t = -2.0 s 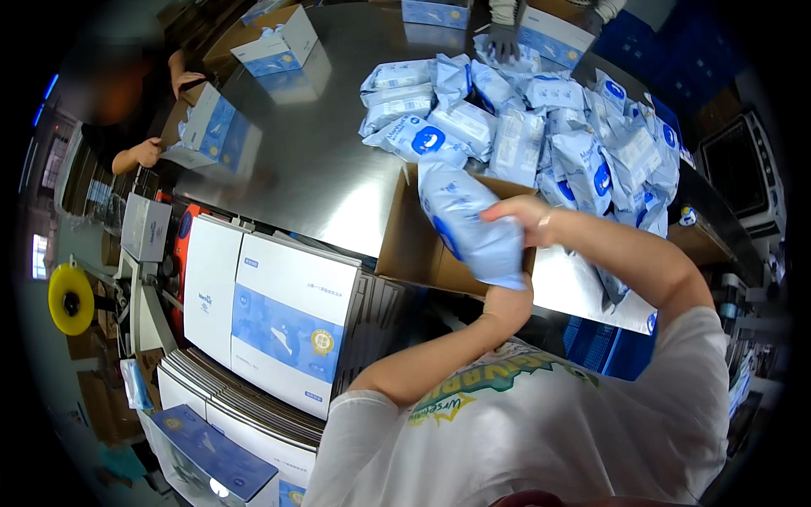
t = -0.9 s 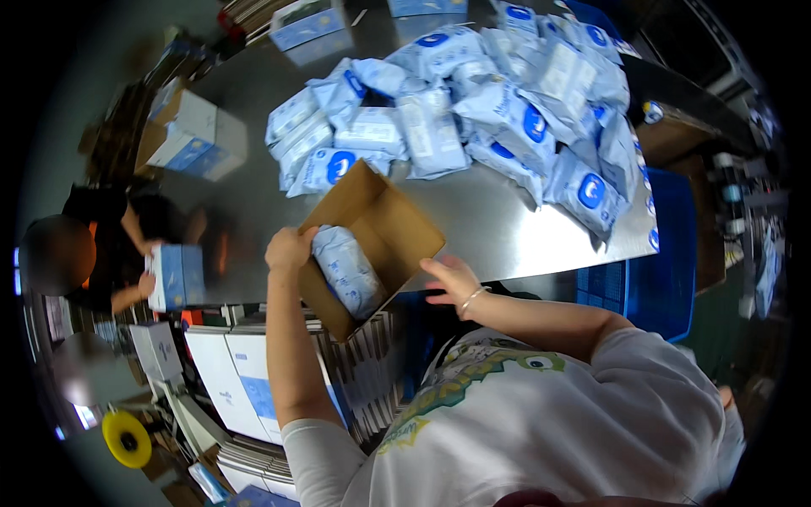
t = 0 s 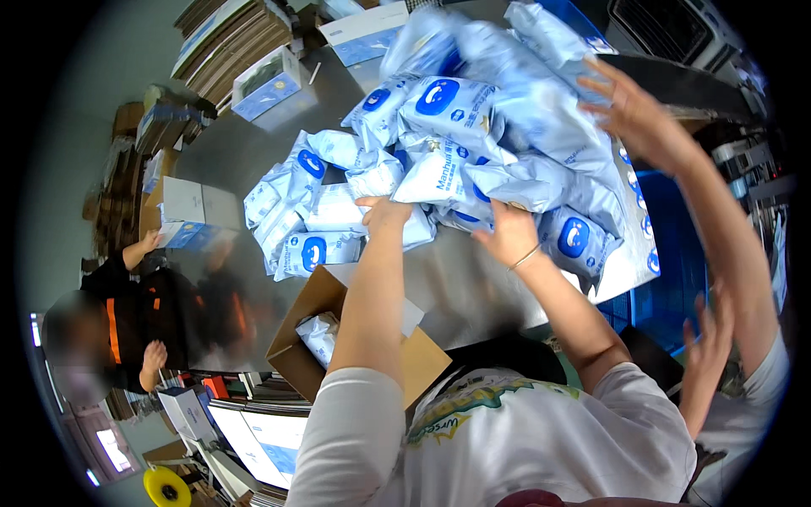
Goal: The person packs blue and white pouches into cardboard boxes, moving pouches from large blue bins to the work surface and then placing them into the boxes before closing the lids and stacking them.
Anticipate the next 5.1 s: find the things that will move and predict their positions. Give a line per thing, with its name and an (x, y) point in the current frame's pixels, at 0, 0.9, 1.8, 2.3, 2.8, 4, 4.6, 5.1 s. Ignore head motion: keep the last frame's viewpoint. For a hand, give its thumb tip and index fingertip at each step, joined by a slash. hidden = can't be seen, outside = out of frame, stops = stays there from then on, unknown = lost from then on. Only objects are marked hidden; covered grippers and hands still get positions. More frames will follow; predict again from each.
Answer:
white and blue cardboard box: (348, 340) (348, 340) (348, 340) (348, 340) (361, 318) (354, 293) (339, 356) (331, 374)
blue and white pouch: (387, 196) (338, 339) (358, 327) (341, 330) stops
blue and white pouch: (520, 185) (381, 261) (314, 330) (349, 294) (358, 293) (366, 274) (357, 309) (357, 309)
left hand: (411, 203)/(354, 207) (334, 361)/(325, 326) (356, 303)/(337, 293) (358, 322)/(325, 320) outside outside outside outside
right hand: (479, 236)/(487, 193) (380, 285)/(377, 236) (352, 356)/(325, 294) (366, 311)/(346, 275) (350, 302)/(335, 273) (355, 277)/(335, 255) (296, 334)/(278, 320) outside

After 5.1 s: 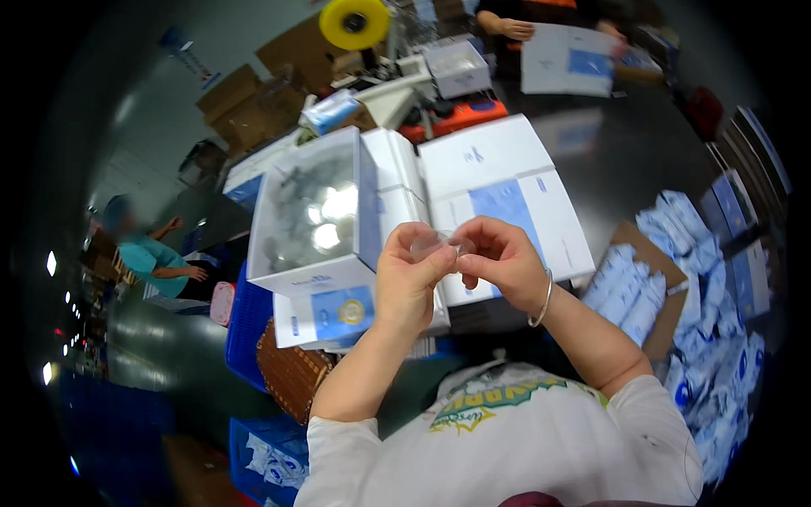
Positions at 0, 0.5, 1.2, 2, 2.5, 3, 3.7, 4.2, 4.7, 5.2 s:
white and blue cardboard box: (634, 294) (634, 294) (617, 305) (620, 339) (637, 315) (583, 166) (543, 114) stops
white and blue cardboard box: (504, 203) (504, 203) (504, 203) (504, 203) (504, 203) (504, 203) (628, 190) (641, 297) (652, 316) (641, 314)
clear round sticker: (437, 248) (612, 290) hidden hidden hidden hidden hidden hidden hidden hidden
left hand: (449, 253)/(428, 231) (609, 279)/(610, 280) (281, 175)/(275, 165) (301, 191)/(292, 180) (638, 351)/(639, 310) (484, 260)/(488, 222) (566, 316)/(570, 293) (648, 248)/(623, 214) (604, 341)/(627, 289) (626, 298)/(618, 254)
right hand: (459, 263)/(458, 257) (642, 290)/(639, 293) (669, 309)/(676, 305) (647, 398)/(648, 393) (661, 374)/(663, 366) (618, 214)/(609, 209) (700, 272)/(705, 253) (640, 381)/(647, 363) (637, 346)/(643, 341) (665, 312)/(684, 289)

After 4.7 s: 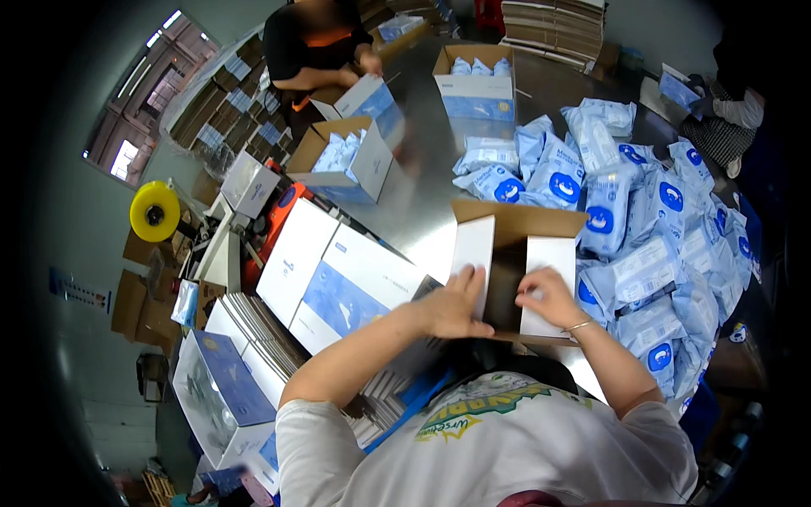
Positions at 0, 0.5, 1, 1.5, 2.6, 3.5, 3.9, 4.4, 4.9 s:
white and blue cardboard box: (517, 273) (514, 271) (533, 278) (503, 272) (511, 265) (480, 227) (480, 227) (480, 227) (475, 241)
blue and white pouch: hidden (606, 210) (606, 210) (602, 207) (501, 246) (459, 227) stops
blue and white pouch: hidden hidden hidden hidden hidden (587, 290) (582, 292) (565, 306) (551, 279)
left hand: (479, 337)/(474, 271) (490, 269)/(456, 237) (490, 288)/(487, 271) (522, 345)/(515, 338) (543, 333)/(542, 329) (590, 315)/(586, 279) (583, 333)/(567, 287) (545, 334)/(547, 313) (445, 235)/(438, 208)
right hand: (532, 300)/(533, 293) (532, 252)/(538, 213) (566, 321)/(575, 293) (584, 231)/(593, 226) (510, 251)/(512, 243) (643, 282)/(659, 285) (624, 277)/(652, 280) (587, 321)/(620, 298) (503, 291)/(497, 263)

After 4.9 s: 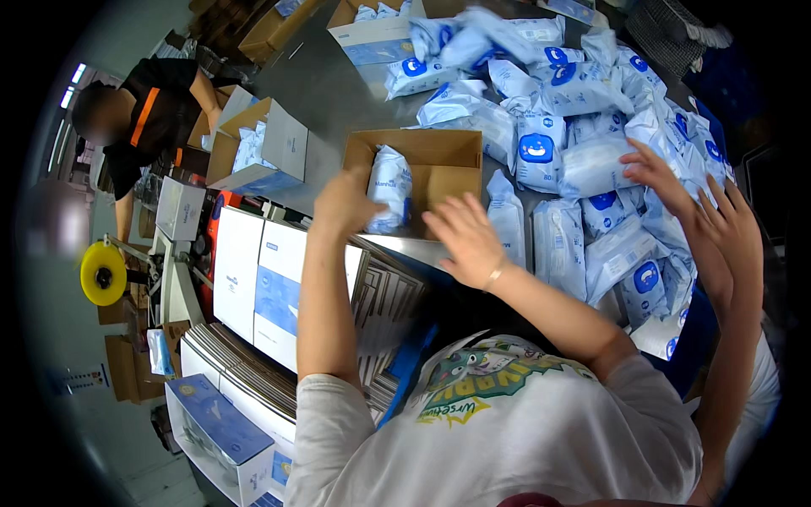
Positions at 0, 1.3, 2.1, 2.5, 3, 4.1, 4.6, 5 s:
white and blue cardboard box: (412, 196) (418, 173) (418, 173) (418, 173) (433, 175) (423, 168) (413, 178) (424, 172)
blue and white pouch: (506, 222) (503, 233) (394, 165) (421, 168) stops
blue and white pouch: (559, 247) (549, 248) (431, 154) (454, 151) (461, 157) (461, 147) (323, 132) (323, 132)
clear round sticker: hidden hidden hidden hidden hidden (198, 463) (357, 176) (387, 152)
left hand: (374, 201)/(359, 174) (510, 243)/(490, 237) (404, 179)/(400, 159) (431, 200)/(418, 180) (300, 371)/(265, 342) (182, 457)/(184, 456) (346, 171)/(349, 172) (384, 153)/(388, 149)
right hand: (453, 248)/(438, 219) (540, 255)/(559, 233) (442, 188)/(466, 142) (446, 202)/(457, 167) (438, 208)/(428, 181) (444, 197)/(431, 172) (449, 178)/(445, 159) (486, 167)/(491, 157)

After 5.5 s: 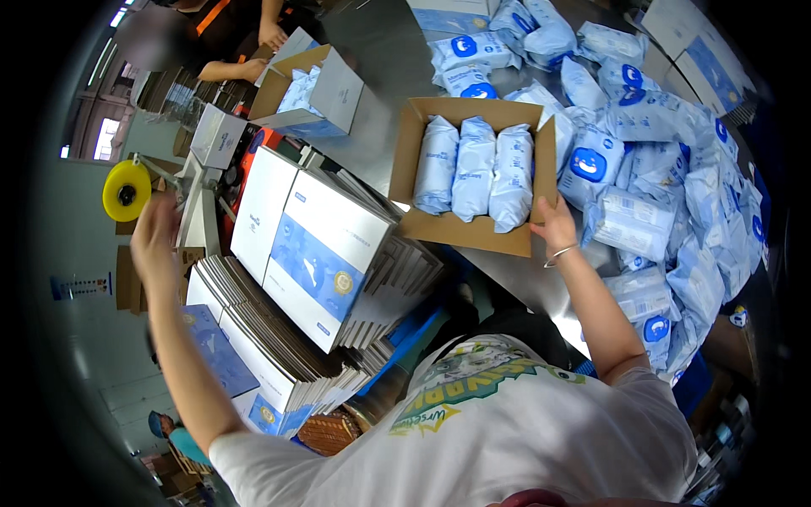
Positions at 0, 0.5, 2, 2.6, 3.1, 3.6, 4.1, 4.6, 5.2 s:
white and blue cardboard box: (475, 174) (381, 109) (361, 97) stops
white and blue cardboard box: (308, 245) (308, 245) (520, 228) (508, 231) (489, 217) (517, 248) (486, 209) (452, 218) (493, 248)
blue and white pouch: hidden hidden hidden hidden (635, 220) (635, 220) (627, 222) (512, 241) (466, 219)
left hand: (166, 207)/(177, 203) (191, 433)/(198, 433) (490, 169)/(429, 150) (479, 276)/(467, 212) (478, 233)/(421, 175) (462, 279)/(460, 219) (496, 297)/(515, 263) (515, 308)/(517, 293) (555, 316)/(556, 294)
right hand: (538, 190)/(543, 181) (445, 73)/(441, 81) (609, 299)/(606, 281) (565, 290)/(558, 256) (521, 213)/(535, 151) (554, 298)/(580, 265) (629, 238)/(627, 199) (527, 217)/(509, 215) (541, 198)/(546, 182)

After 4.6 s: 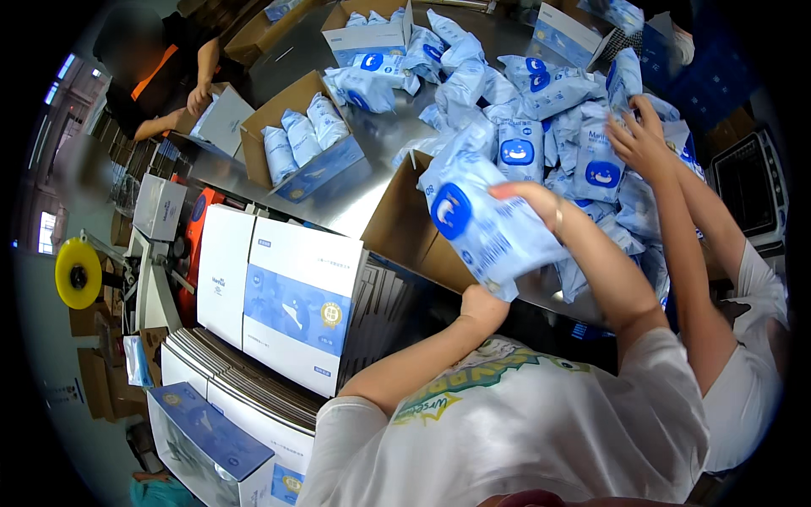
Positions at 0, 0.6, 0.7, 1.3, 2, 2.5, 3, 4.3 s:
white and blue cardboard box: (418, 228) (467, 241) (473, 238) (473, 238) (473, 238) (473, 238) (474, 220) (469, 219)
blue and white pouch: (488, 222) (434, 222) stops
blue and white pouch: hidden (470, 120) (470, 120) (447, 110) (433, 257) (462, 233) (469, 223) (469, 223)
blue and white pouch: (598, 158) (598, 158) (598, 158) (584, 130) (504, 249) (505, 246) (499, 236) (502, 227)
left hand: (502, 290)/(499, 278) (544, 280)/(536, 262) (535, 204)/(526, 191) (465, 101)/(439, 76) (455, 246)/(445, 228) (474, 252)/(456, 221) (361, 304)/(335, 260) (199, 473)/(199, 476)
right hand: (496, 195)/(476, 203) (500, 182)/(499, 169) (573, 170)/(581, 151) (574, 172)/(599, 136) (493, 282)/(530, 230) (504, 263)/(510, 244) (508, 274)/(485, 222) (506, 255)/(484, 217)

